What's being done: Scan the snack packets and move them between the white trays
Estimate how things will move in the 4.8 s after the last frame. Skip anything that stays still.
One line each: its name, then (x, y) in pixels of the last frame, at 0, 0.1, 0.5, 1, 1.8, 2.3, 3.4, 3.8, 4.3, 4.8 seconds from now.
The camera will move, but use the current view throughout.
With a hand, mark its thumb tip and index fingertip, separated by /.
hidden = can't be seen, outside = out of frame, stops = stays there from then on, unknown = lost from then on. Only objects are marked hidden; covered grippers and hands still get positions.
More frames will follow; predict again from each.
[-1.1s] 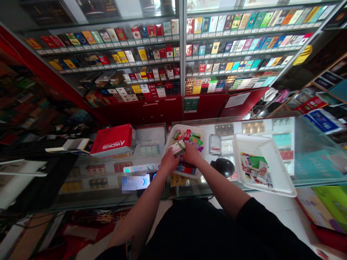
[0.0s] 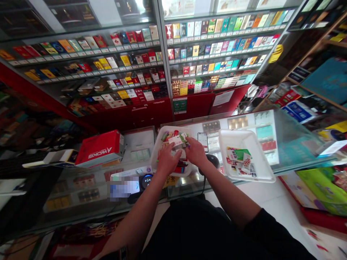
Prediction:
white and green snack packet: (178, 141) (183, 140) (198, 138) (210, 138) (212, 145) (213, 145) (239, 143) (244, 143) (240, 146) (241, 145)
left hand: (179, 150)/(174, 143) (184, 150)/(177, 140) (199, 149)/(190, 134) (209, 152)/(202, 137) (214, 155)/(207, 141) (216, 155)/(209, 141) (254, 151)/(245, 133) (261, 150)/(251, 135) (253, 150)/(248, 138) (232, 155)/(228, 146)
right hand: (188, 148)/(185, 138) (192, 148)/(190, 136) (203, 147)/(209, 133) (218, 145)/(219, 137) (224, 147)/(224, 142) (225, 147)/(225, 143) (259, 144)/(256, 141) (263, 145)/(261, 143) (260, 143)/(256, 140) (233, 143)/(231, 140)

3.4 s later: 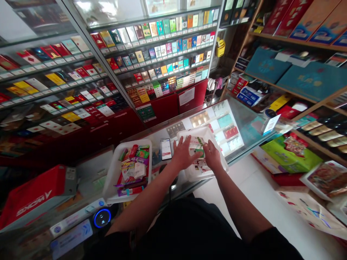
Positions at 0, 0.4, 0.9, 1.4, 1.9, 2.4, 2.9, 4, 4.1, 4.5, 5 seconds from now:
small white snack packet: (139, 170) (139, 170) (139, 170) (139, 170) (139, 170) (139, 170) (136, 173) (131, 166) (134, 164) (151, 154) (162, 152)
left hand: (200, 152)/(191, 136) (209, 149)/(200, 135) (203, 150)/(199, 139) (181, 164)/(178, 154) (139, 181)/(139, 173) (120, 188)/(122, 180) (132, 179)/(135, 170) (128, 184)/(131, 170) (132, 183)/(134, 167) (152, 176)/(150, 159) (167, 171)/(160, 152)
right hand: (205, 144)/(206, 139) (212, 143)/(213, 139) (208, 141)/(207, 138) (183, 149)/(183, 145) (153, 167)/(152, 163) (138, 182)/(138, 175) (138, 179)/(142, 169) (131, 176)/(134, 169) (134, 173)/(136, 168) (152, 165)/(153, 157) (165, 160)/(165, 152)

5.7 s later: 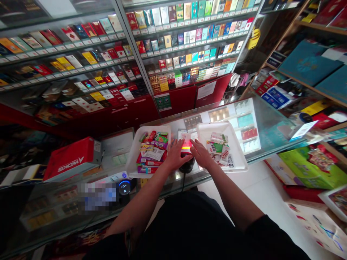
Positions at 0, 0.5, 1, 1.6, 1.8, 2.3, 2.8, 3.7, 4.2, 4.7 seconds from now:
small white snack packet: (185, 141) (187, 139) (198, 135) (204, 140) (202, 140) (206, 137) stops
dark red snack stick: (146, 165) (146, 165) (146, 165) (146, 165) (146, 165) (146, 165) (146, 165) (150, 167) (152, 163) (157, 155)
left hand: (191, 156)/(184, 140) (195, 155)/(187, 138) (207, 149)/(199, 133) (214, 147)/(208, 132) (210, 146)/(205, 131) (181, 152)/(175, 138) (149, 161)/(147, 151) (144, 167)/(146, 165) (146, 166)/(150, 163) (147, 157)/(152, 153)
right hand: (191, 147)/(190, 140) (193, 146)/(192, 139) (205, 142)/(203, 134) (212, 137)/(209, 132) (209, 136)/(205, 132) (184, 142)/(184, 137) (161, 156)/(160, 149) (157, 166)/(159, 163) (159, 164)/(159, 163) (169, 153)/(164, 152)

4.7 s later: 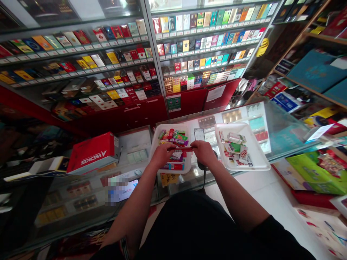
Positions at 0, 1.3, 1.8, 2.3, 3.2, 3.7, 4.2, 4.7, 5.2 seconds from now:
dark red snack stick: (183, 149) (210, 142) (213, 143) (222, 141) (237, 148) (231, 151) stops
left hand: (174, 151)/(177, 148) (198, 142)/(201, 134) (202, 141)/(205, 134) (211, 139)/(215, 133) (228, 143)/(231, 139) (216, 142)/(217, 138) (188, 149)/(189, 145) (164, 161)/(166, 156) (166, 164)/(171, 159)
right hand: (195, 148)/(189, 147) (223, 139)/(219, 130) (227, 140)/(223, 131) (236, 140)/(231, 131) (247, 141)/(243, 134) (232, 137)/(228, 132) (213, 139)/(209, 136) (192, 151)/(188, 148) (183, 162)/(181, 162)

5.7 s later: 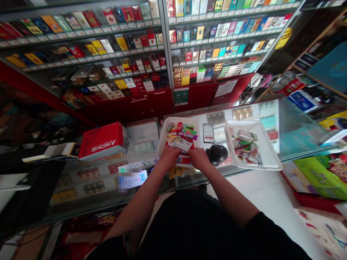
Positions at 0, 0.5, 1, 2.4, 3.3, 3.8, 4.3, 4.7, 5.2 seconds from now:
red and blue snack stick: (184, 159) (189, 145) (206, 139) (223, 138) (247, 139) (248, 142) (241, 145) stops
left hand: (177, 156)/(183, 153) (182, 148)/(186, 145) (198, 138)/(202, 134) (217, 135)/(220, 131) (243, 140)/(246, 138) (249, 143)/(250, 139) (237, 143)/(238, 138) (213, 146)/(214, 141) (177, 150)/(177, 146)
right hand: (191, 156)/(189, 155) (198, 146)/(194, 145) (217, 136)/(211, 132) (235, 134)/(230, 131) (258, 141)/(252, 138) (257, 140)/(253, 137) (243, 138)/(238, 135) (223, 140)/(218, 138) (195, 151)/(192, 151)

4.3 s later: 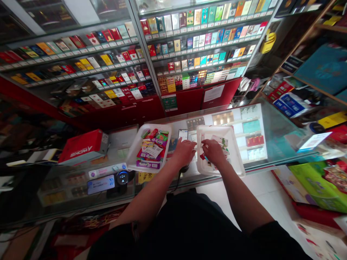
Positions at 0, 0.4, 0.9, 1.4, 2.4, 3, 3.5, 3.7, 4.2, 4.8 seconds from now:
purple snack stick: (148, 165) (148, 165) (148, 165) (144, 166) (143, 164) (149, 149) (167, 144) (172, 143) (177, 145) (190, 142)
left hand: (194, 151)/(197, 145) (171, 154)/(173, 149) (141, 157)/(144, 153) (137, 162)/(142, 162) (132, 163)/(138, 162) (137, 149)/(143, 145) (154, 140)/(159, 136) (159, 139)/(164, 135) (164, 139)/(169, 136) (178, 137)/(183, 134)
right hand: (205, 146)/(201, 143) (183, 147)/(179, 145) (156, 159)/(154, 158) (152, 165)/(152, 161) unknown

